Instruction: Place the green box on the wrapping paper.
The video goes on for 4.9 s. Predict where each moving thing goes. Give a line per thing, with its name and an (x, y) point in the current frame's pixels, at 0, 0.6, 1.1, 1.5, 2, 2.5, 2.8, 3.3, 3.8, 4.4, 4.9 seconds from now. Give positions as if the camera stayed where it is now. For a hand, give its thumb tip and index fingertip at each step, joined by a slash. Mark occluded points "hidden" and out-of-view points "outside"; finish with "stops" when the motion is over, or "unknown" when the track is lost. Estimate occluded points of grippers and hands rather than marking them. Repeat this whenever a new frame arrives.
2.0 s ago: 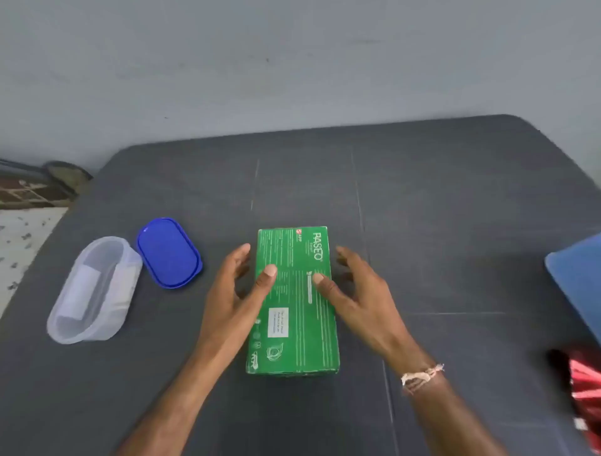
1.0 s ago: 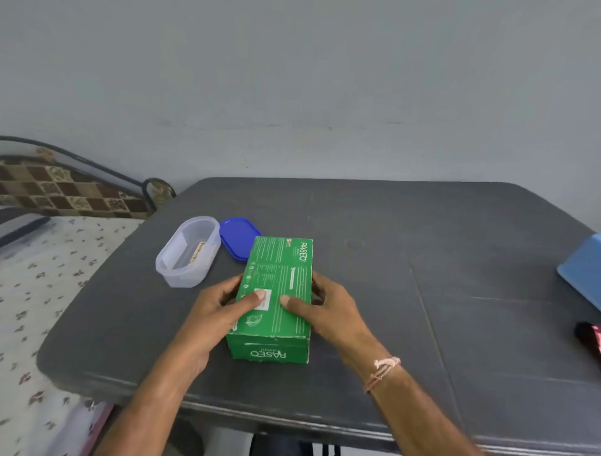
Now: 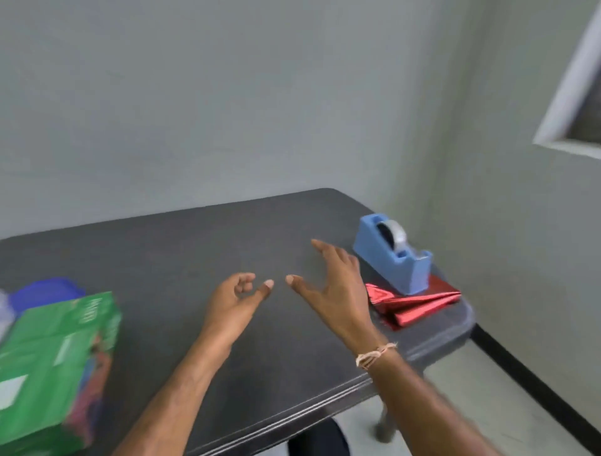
red and silver wrapping paper: (413, 303) (400, 308) (311, 284) (250, 295) (228, 285) (234, 282) (243, 251) (249, 291) (271, 307) (236, 322) (268, 285)
blue tape dispenser: (391, 254) (388, 251) (384, 251) (379, 253) stops
left hand: (271, 283)/(257, 278) (393, 287)/(371, 288) (293, 274)/(286, 272) (237, 280)/(233, 278) (211, 277)/(218, 284) (226, 246)/(236, 260) (203, 270)/(206, 266) (216, 242)/(186, 227) (223, 279)/(228, 283) (219, 255)/(224, 263) (185, 252)/(156, 235)
right hand: (287, 277)/(314, 242) (399, 264)/(418, 260) (386, 267)/(410, 252) (269, 296)/(267, 281) (259, 258)/(262, 270) (242, 279)/(250, 280) (291, 247)/(285, 253) (298, 238)/(282, 244) (308, 250)/(305, 260) (219, 272)/(231, 276) (302, 248)/(302, 257)

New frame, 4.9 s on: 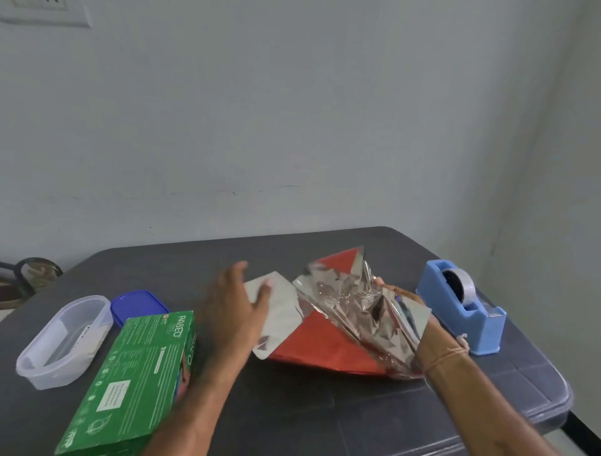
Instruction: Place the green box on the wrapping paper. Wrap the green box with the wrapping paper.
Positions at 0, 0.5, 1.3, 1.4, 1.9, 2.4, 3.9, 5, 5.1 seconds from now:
green tissue box: (133, 381) (133, 381) (133, 381) (133, 381) (133, 381) (145, 355) (310, 337) stops
red and silver wrapping paper: (343, 324) (336, 346) (325, 366) (323, 366) (279, 377) stops
left hand: (266, 282)/(242, 263) (280, 357)/(262, 308) (301, 361)/(274, 320) (297, 370)/(270, 326) (206, 338)/(170, 314) (139, 350)/(118, 346) (264, 350)/(253, 324) (288, 348)/(279, 320) (288, 347)/(280, 319)
right hand: (375, 290)/(377, 300) (419, 273)/(419, 281) (336, 359)/(344, 327) (336, 362)/(344, 329) (228, 352)/(238, 338) (161, 363)/(163, 357) (328, 319)/(319, 320) (335, 333)/(325, 340) (337, 334)/(326, 340)

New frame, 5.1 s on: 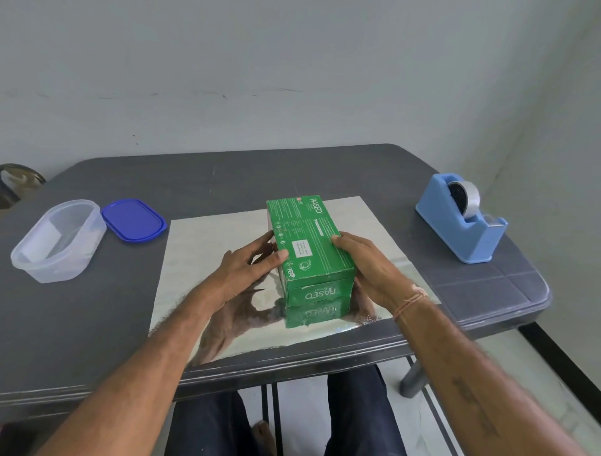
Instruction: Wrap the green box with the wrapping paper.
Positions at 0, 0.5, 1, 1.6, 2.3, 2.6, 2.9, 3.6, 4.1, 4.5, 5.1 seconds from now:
left hand: (285, 248)/(276, 226) (295, 248)/(285, 224) (302, 250)/(286, 215) (258, 260)/(245, 236) (241, 257)/(222, 235) (241, 254)/(224, 231) (243, 259)/(227, 236) (236, 256)/(218, 233) (230, 255)/(212, 231) (257, 241)/(245, 220) (286, 245)/(279, 215)
right hand: (334, 240)/(323, 246) (342, 238)/(334, 241) (342, 237)/(333, 241) (340, 218)/(333, 227) (356, 256)/(350, 233) (364, 261)/(358, 239) (358, 253)/(355, 231) (348, 239)/(347, 218) (351, 235)/(355, 216) (326, 229)/(323, 225) (321, 237)/(323, 231)

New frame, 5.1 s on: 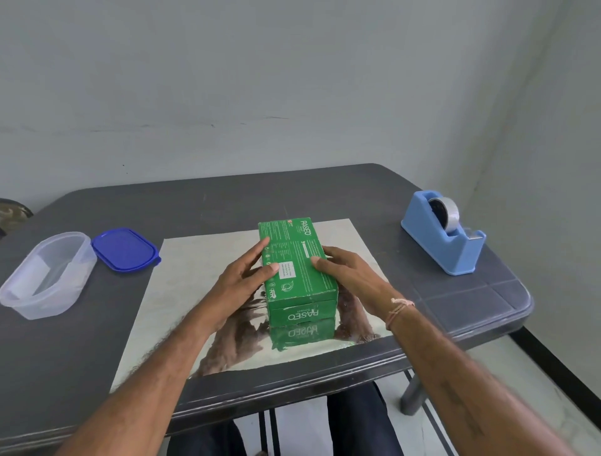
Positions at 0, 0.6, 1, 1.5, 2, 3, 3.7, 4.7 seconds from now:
red and silver wrapping paper: (258, 301) (251, 304) (241, 308) (243, 305) (250, 314) (248, 323) (250, 314) (251, 315)
blue tape dispenser: (442, 232) (442, 232) (442, 232) (442, 232) (442, 232) (442, 232) (442, 232) (383, 232)
left hand: (278, 267)/(270, 238) (277, 265)/(270, 235) (277, 264)/(271, 237) (284, 242)/(278, 240) (310, 250)/(282, 238) (311, 251)/(282, 240) (310, 250)/(282, 240) (305, 250)/(280, 240)
right hand: (312, 258)/(314, 251) (358, 261)/(378, 267) (333, 253)/(328, 244) (306, 271)/(302, 241) (311, 292)/(315, 252) (323, 323)/(332, 291) (321, 286)/(326, 268) (379, 255)/(406, 235)

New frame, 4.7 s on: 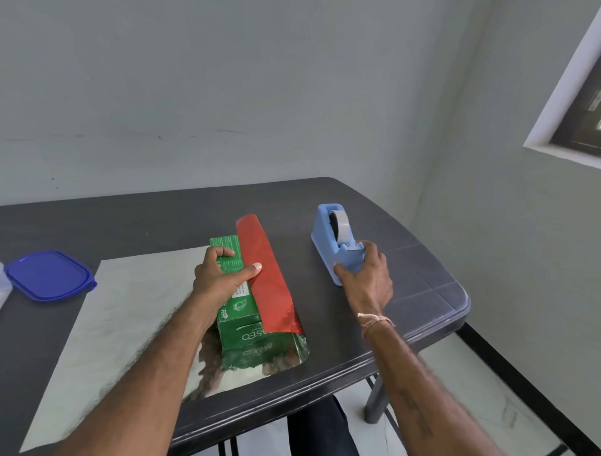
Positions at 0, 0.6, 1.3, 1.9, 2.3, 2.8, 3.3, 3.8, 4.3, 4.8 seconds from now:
piece of clear tape: hidden hidden hidden (349, 249) (349, 251) (354, 264) (256, 244) (248, 252) (246, 255) (244, 257)
right hand: (335, 265)/(359, 245) (341, 242)/(349, 244) (345, 247)/(348, 252) (349, 253)/(352, 263) (349, 257)/(350, 264) (356, 268)/(354, 274) (256, 246)/(257, 245) (252, 253)/(251, 251) (249, 260)/(248, 256) (246, 262)/(245, 256)

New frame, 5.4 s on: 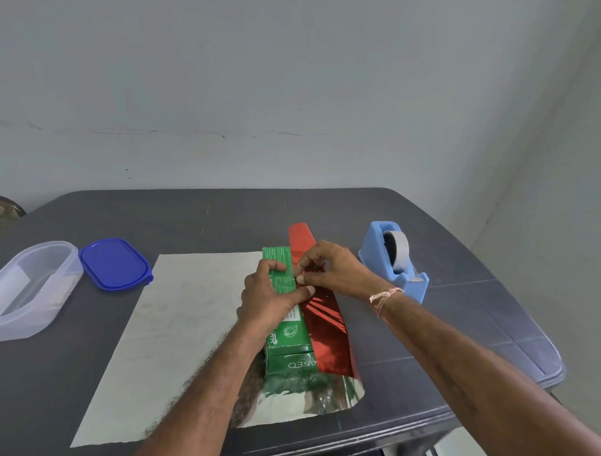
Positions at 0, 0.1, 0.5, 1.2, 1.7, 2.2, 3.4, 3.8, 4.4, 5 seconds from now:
piece of clear tape: hidden hidden hidden hidden hidden hidden hidden (413, 283) (413, 287) (372, 284)
right hand: (297, 279)/(297, 274) (298, 279)/(297, 274) (298, 278)/(290, 264) (294, 269)/(296, 261) (317, 250)/(324, 241) (411, 261)/(414, 274) (414, 283)/(419, 293) (417, 290)/(411, 299) (412, 289)/(410, 298) (374, 290)/(369, 298)

